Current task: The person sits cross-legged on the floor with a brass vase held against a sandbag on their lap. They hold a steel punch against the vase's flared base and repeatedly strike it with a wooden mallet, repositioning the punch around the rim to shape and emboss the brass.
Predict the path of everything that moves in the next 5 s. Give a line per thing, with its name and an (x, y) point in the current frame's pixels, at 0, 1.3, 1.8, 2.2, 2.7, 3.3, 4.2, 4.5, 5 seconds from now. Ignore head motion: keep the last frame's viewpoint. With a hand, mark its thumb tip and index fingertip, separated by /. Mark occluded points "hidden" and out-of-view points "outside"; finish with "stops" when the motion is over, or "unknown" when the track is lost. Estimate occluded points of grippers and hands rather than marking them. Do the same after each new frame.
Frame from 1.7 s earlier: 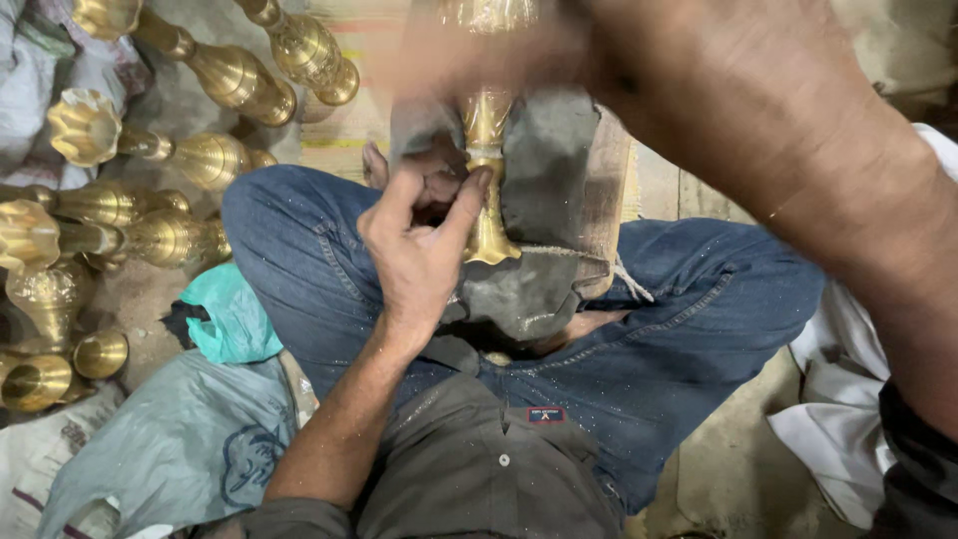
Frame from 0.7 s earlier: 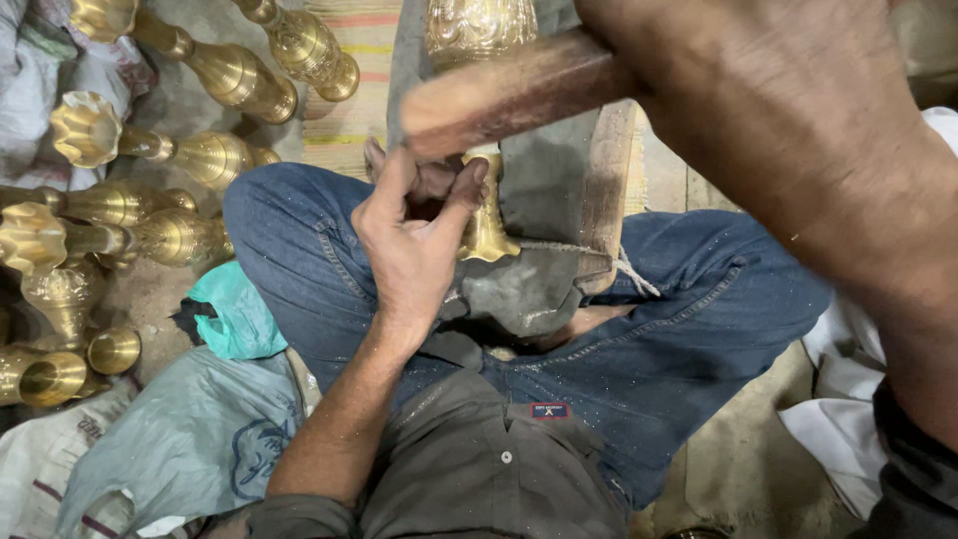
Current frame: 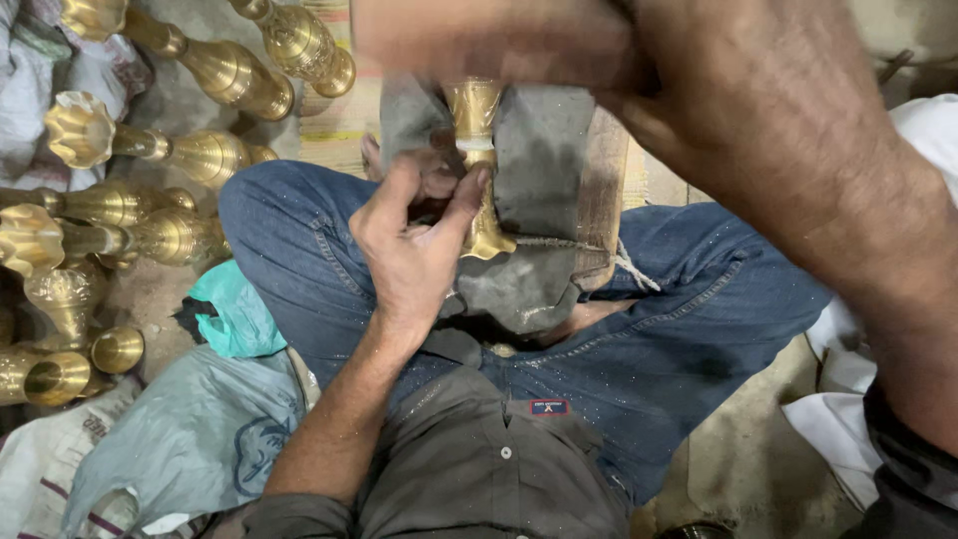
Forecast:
wooden mallet: (576, 33) (628, 82) (666, 114) (644, 101) (679, 121) (673, 119) (655, 148) (703, 112) (535, 280)
steel punch: (449, 157) (463, 171) (470, 192) (477, 171) (468, 191) (488, 179) (474, 204) (495, 200) (355, 182)
engraved brass vase: (473, 90) (473, 90) (473, 90) (473, 90) (473, 90) (473, 90) (473, 90) (473, 90) (477, 57)
left hand: (479, 178)/(448, 174) (486, 186)/(455, 164) (489, 193)/(464, 170) (493, 191)/(467, 167) (495, 194)/(471, 175) (503, 195)/(484, 165) (498, 207)/(473, 180) (503, 212)/(488, 192) (371, 183)/(359, 165)
right hand: (630, 59)/(615, 8) (653, 100)/(665, 73) (684, 124)/(696, 99) (688, 91)/(690, 92) (693, 106)/(703, 92) (667, 122)/(706, 96) (680, 155)/(692, 121) (658, 144)/(697, 113) (534, 277)/(500, 237)

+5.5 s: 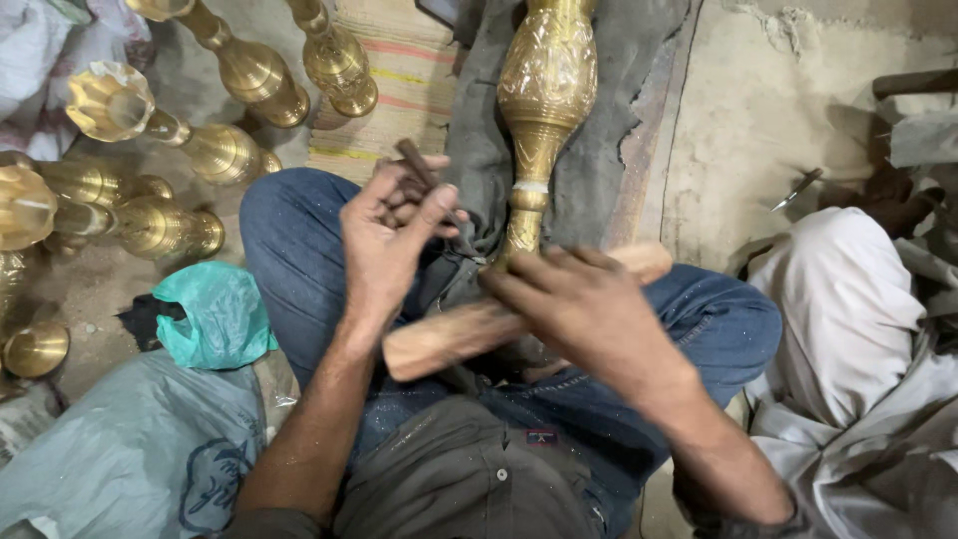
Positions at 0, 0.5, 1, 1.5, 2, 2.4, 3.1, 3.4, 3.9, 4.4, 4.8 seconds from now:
wooden mallet: (524, 311) (527, 315) (631, 159) (689, 115) (689, 152) (666, 124) (670, 162) (664, 159) (654, 128) (665, 161) (653, 141)
steel punch: (431, 186) (516, 180) (515, 187) (520, 185) (521, 192) (521, 188) (518, 190) (518, 188) (520, 180) (518, 187) (503, 182)
left hand: (448, 194)/(442, 162) (529, 206)/(512, 166) (526, 204)/(509, 177) (533, 211)/(518, 176) (531, 209)/(517, 178) (527, 209)/(513, 176) (530, 207)/(511, 176) (525, 212)/(513, 179) (527, 209)/(515, 173) (529, 207)/(520, 173) (521, 204)/(506, 176)
right hand: (532, 317)/(501, 273) (534, 314)/(521, 272) (634, 181)/(652, 128) (715, 117)/(722, 99) (685, 150)/(705, 126) (665, 159)/(703, 112) (666, 151)/(685, 134) (674, 170)/(692, 136) (648, 169)/(687, 133) (675, 161)/(690, 136) (667, 143)/(694, 126)

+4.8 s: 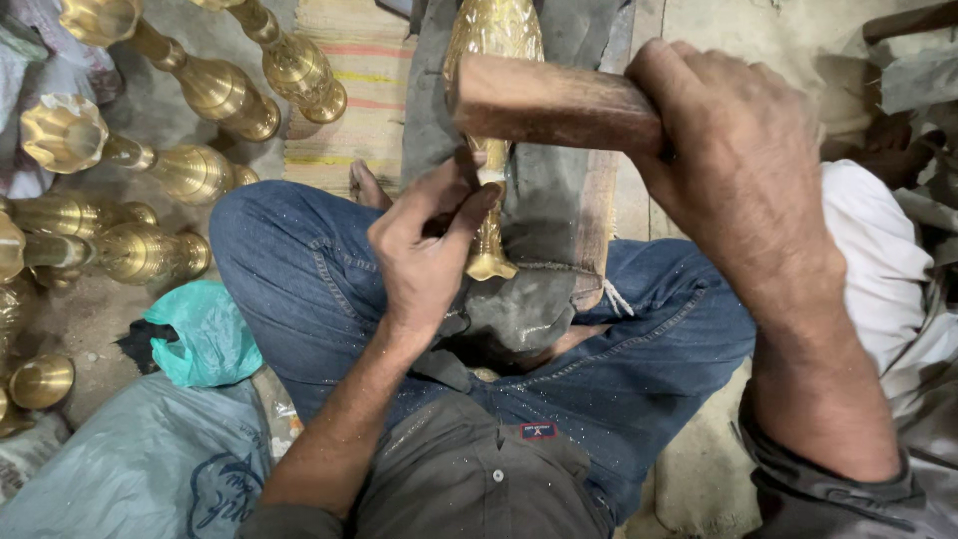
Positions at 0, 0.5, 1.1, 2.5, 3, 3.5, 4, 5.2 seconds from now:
wooden mallet: (614, 114) (643, 107) (647, 114) (622, 119) (615, 126) (618, 122) (663, 89) (623, 134)
steel punch: (472, 172) (456, 180) (474, 177) (496, 163) (499, 166) (503, 160) stops
left hand: (492, 194)/(473, 166) (491, 194)/(466, 169) (497, 202)/(473, 175) (505, 195)/(491, 157) (508, 197)/(490, 164) (510, 199)/(493, 160) (507, 199)/(490, 165) (510, 197)/(502, 152)
right hand: (629, 114)/(653, 93) (638, 95)/(647, 91) (669, 126)/(671, 99) (637, 143)/(655, 118) (628, 143)/(650, 123) (631, 154)/(653, 115) (609, 136)/(663, 136) (638, 161)/(659, 134)

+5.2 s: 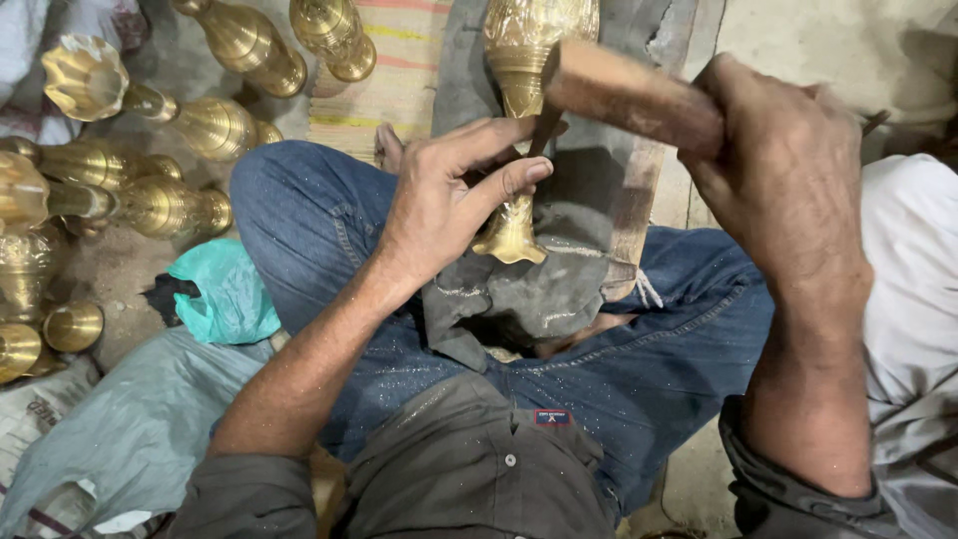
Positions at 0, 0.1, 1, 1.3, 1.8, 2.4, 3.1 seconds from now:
wooden mallet: (674, 111) (732, 71) (734, 70) (730, 56) (718, 52) (694, 91) (684, 104)
right hand: (687, 142)/(716, 113) (672, 132)/(714, 107) (677, 125)/(719, 75) (710, 84)/(735, 53) (684, 104)/(730, 82) (695, 110)/(721, 66) (693, 116)/(724, 99)

